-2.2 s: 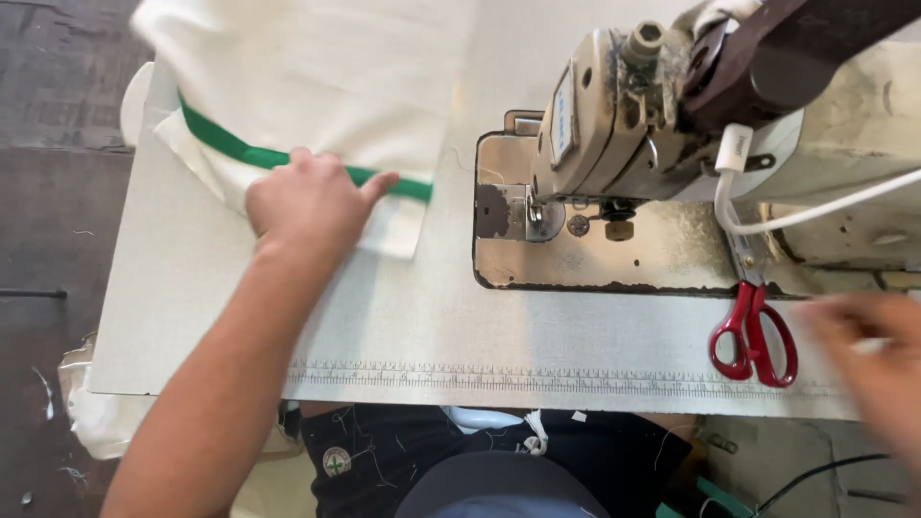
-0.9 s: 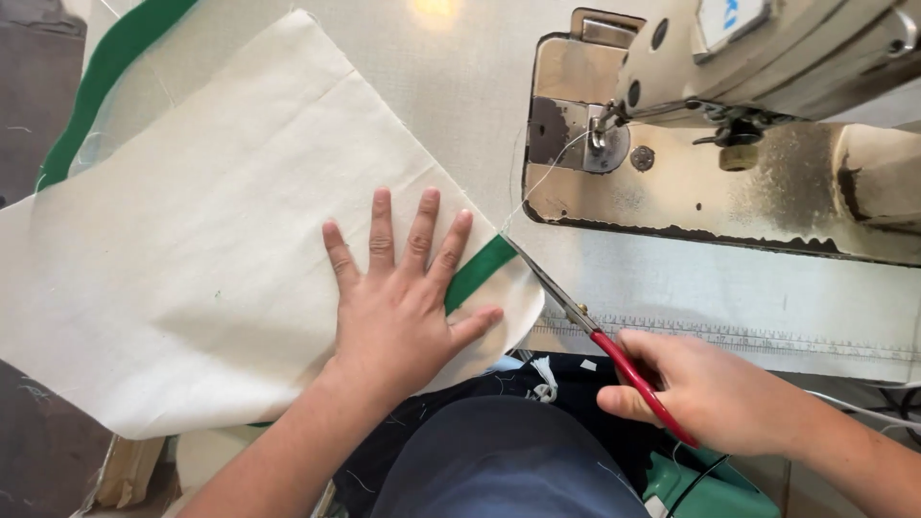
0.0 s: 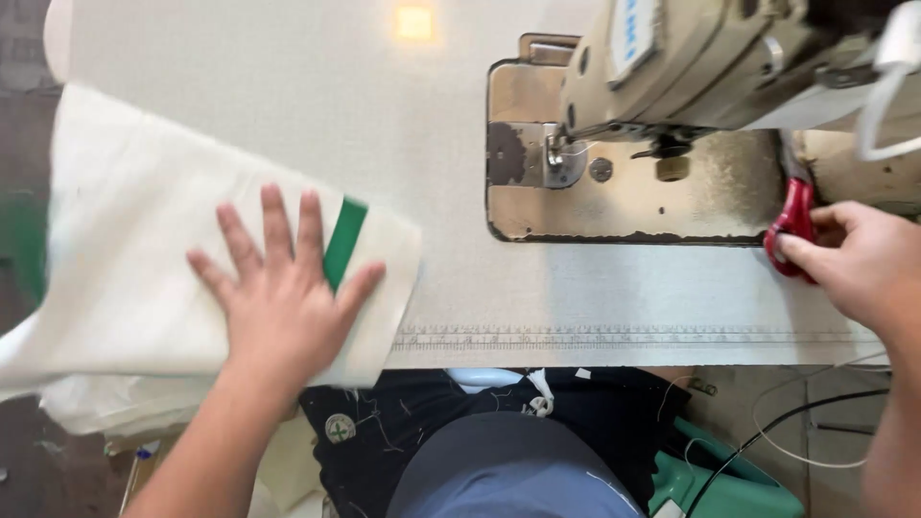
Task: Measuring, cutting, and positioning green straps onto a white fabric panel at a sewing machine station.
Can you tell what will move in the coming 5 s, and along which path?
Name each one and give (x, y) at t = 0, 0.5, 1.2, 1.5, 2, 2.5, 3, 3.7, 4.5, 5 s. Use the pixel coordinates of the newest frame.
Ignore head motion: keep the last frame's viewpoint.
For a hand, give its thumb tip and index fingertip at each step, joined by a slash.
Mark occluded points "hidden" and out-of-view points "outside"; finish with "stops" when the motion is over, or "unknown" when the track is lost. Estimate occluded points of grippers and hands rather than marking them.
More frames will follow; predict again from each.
white fabric panel: (202, 252) (257, 51) (252, 141) (378, 260) (357, 275) (381, 241) (381, 269) (667, 281) stops
green strap: (343, 245) (361, 221) (412, 335) (567, 384) (565, 407) (351, 363) (296, 336) (565, 307) stops
left hand: (380, 258)/(302, 182) outside outside outside outside (186, 185)/(185, 194) (248, 231)/(231, 201) (566, 273)/(569, 218) (551, 269)/(563, 219) (560, 272)/(563, 226)
right hand: (766, 239)/(803, 231) (603, 152)/(595, 154) (431, 508)/(434, 488) outside/(428, 504) outside/(376, 468) (299, 292)/(257, 296) (285, 271)/(269, 198) (572, 285)/(572, 220) (571, 270)/(571, 209) (574, 270)/(573, 214)

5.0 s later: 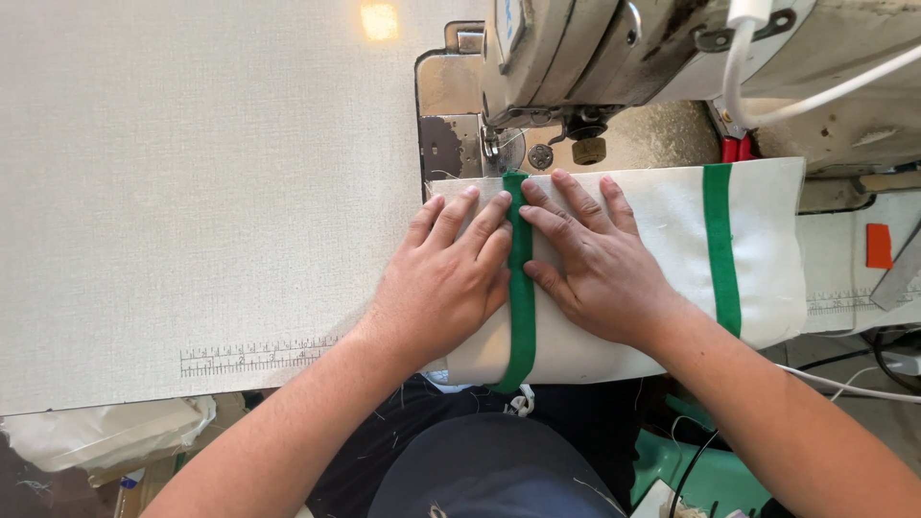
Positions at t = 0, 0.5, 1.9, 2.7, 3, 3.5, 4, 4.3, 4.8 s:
white fabric panel: (616, 268) (586, 255) (582, 266) (589, 268) (588, 272) (588, 265) (588, 249) (583, 226) (584, 220)
green strap: (521, 302) (490, 291) (482, 303) (501, 305) (494, 309) (494, 298) (493, 282) (490, 258) (489, 255)
left hand: (510, 271)/(508, 223) (491, 260)/(478, 195) (497, 276)/(480, 194) (512, 446)/(482, 450) (484, 264)/(492, 212) (500, 284)/(481, 213) (499, 274)/(483, 200) (496, 234)/(481, 160) (498, 299)/(484, 206)
right hand: (525, 266)/(520, 209) (491, 255)/(491, 193) (791, 234)/(808, 203) (516, 363)/(495, 343) (518, 363)/(487, 342) (513, 363)/(499, 311) (507, 351)/(499, 276) (506, 310)/(496, 236) (530, 304)/(521, 263)

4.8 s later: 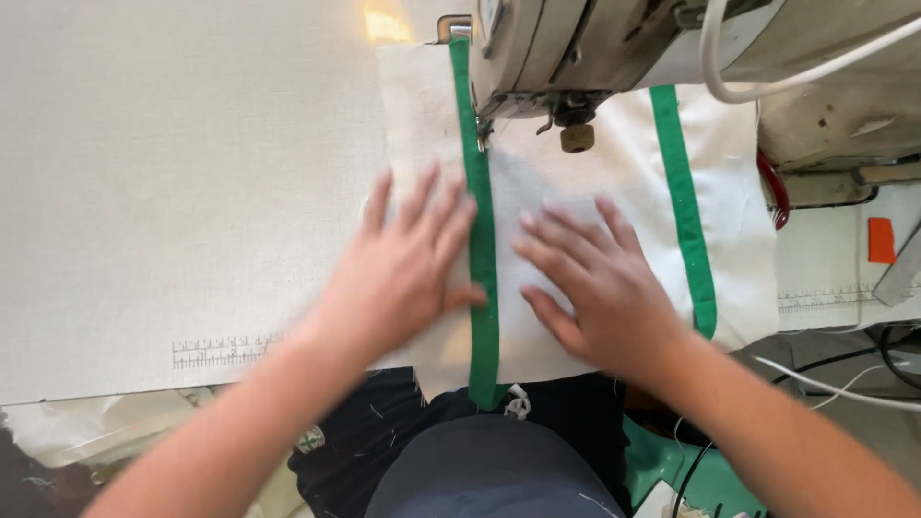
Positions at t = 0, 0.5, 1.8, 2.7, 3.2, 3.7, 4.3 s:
white fabric panel: (578, 209) (584, 226) (583, 203) (581, 181) (576, 185) (578, 174) (567, 141)
green strap: (482, 245) (486, 255) (489, 233) (484, 230) (481, 224) (482, 221) (477, 190)
left hand: (492, 290)/(478, 196) (478, 353)/(484, 279) (498, 267)/(477, 193) (452, 244)/(441, 192) (480, 266)/(472, 204) (490, 285)/(478, 204) (484, 225)/(472, 144)
right hand: (524, 295)/(514, 253) (510, 376)/(490, 356) (510, 345)/(503, 289) (518, 319)/(507, 282) (517, 331)/(495, 300) (516, 360)/(496, 308) (512, 302)/(490, 247)

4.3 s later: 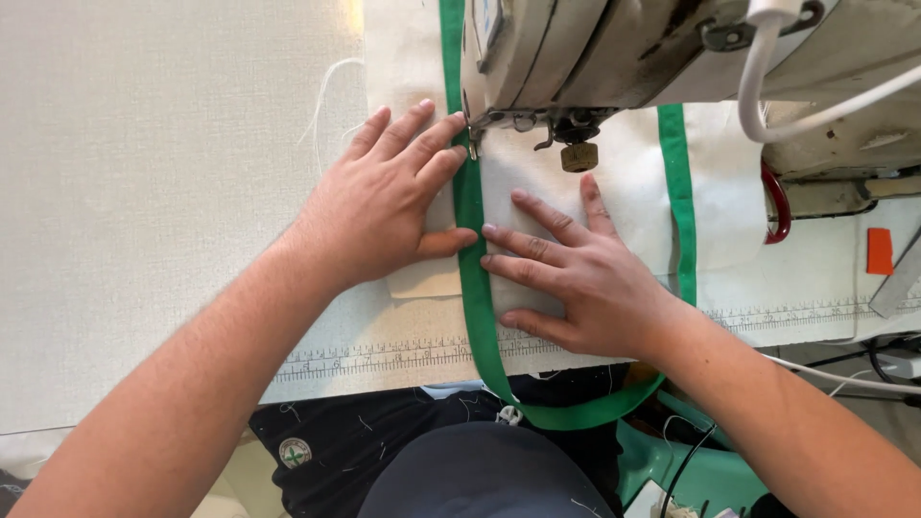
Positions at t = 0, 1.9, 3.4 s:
white fabric panel: (564, 151) (549, 122) (334, 84)
green strap: (468, 201) (466, 183) (304, 176)
left hand: (476, 239)/(463, 152) (472, 171)/(462, 85) (449, 211)/(454, 178)
right hand: (505, 321)/(482, 262) (879, 274)/(875, 253) (551, 168)/(583, 179)

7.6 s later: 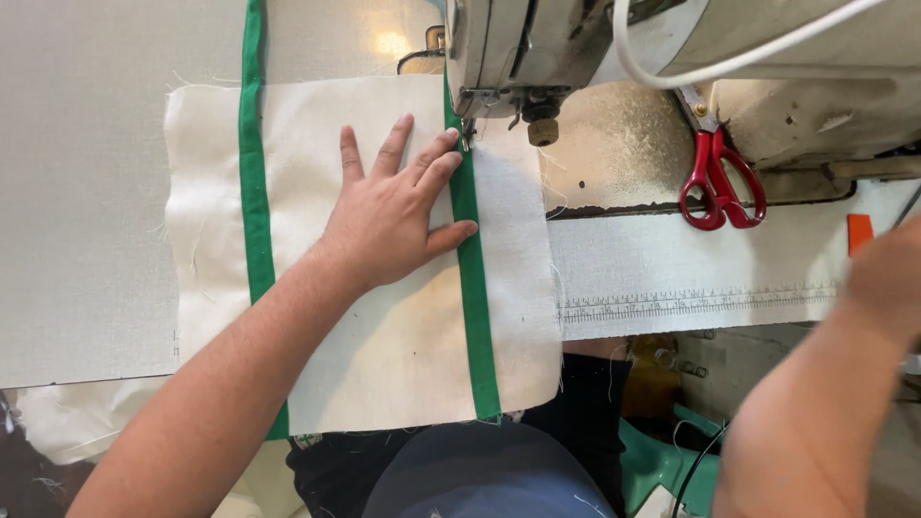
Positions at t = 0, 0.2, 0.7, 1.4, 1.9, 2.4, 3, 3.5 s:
white fabric panel: (363, 256) (364, 256) (364, 252) (367, 241) (365, 176) (359, 154) (357, 137) (352, 86)
green strap: (469, 259) (470, 258) (470, 255) (476, 239) (470, 197) (467, 179) (467, 162) (455, 102)
left hand: (478, 224)/(459, 156) (481, 224)/(462, 153) (482, 224)/(462, 150) (492, 333)/(475, 249) (486, 281)/(472, 189) (485, 257)/(469, 184) (482, 282)/(469, 188) (479, 217)/(466, 129)
right hand: (895, 197)/(918, 172) (837, 187)/(865, 167) (769, 197)/(808, 174) (515, 382)/(493, 344) (505, 327)/(484, 282) (511, 307)/(489, 270) (512, 325)/(488, 282) (504, 265)/(482, 224)

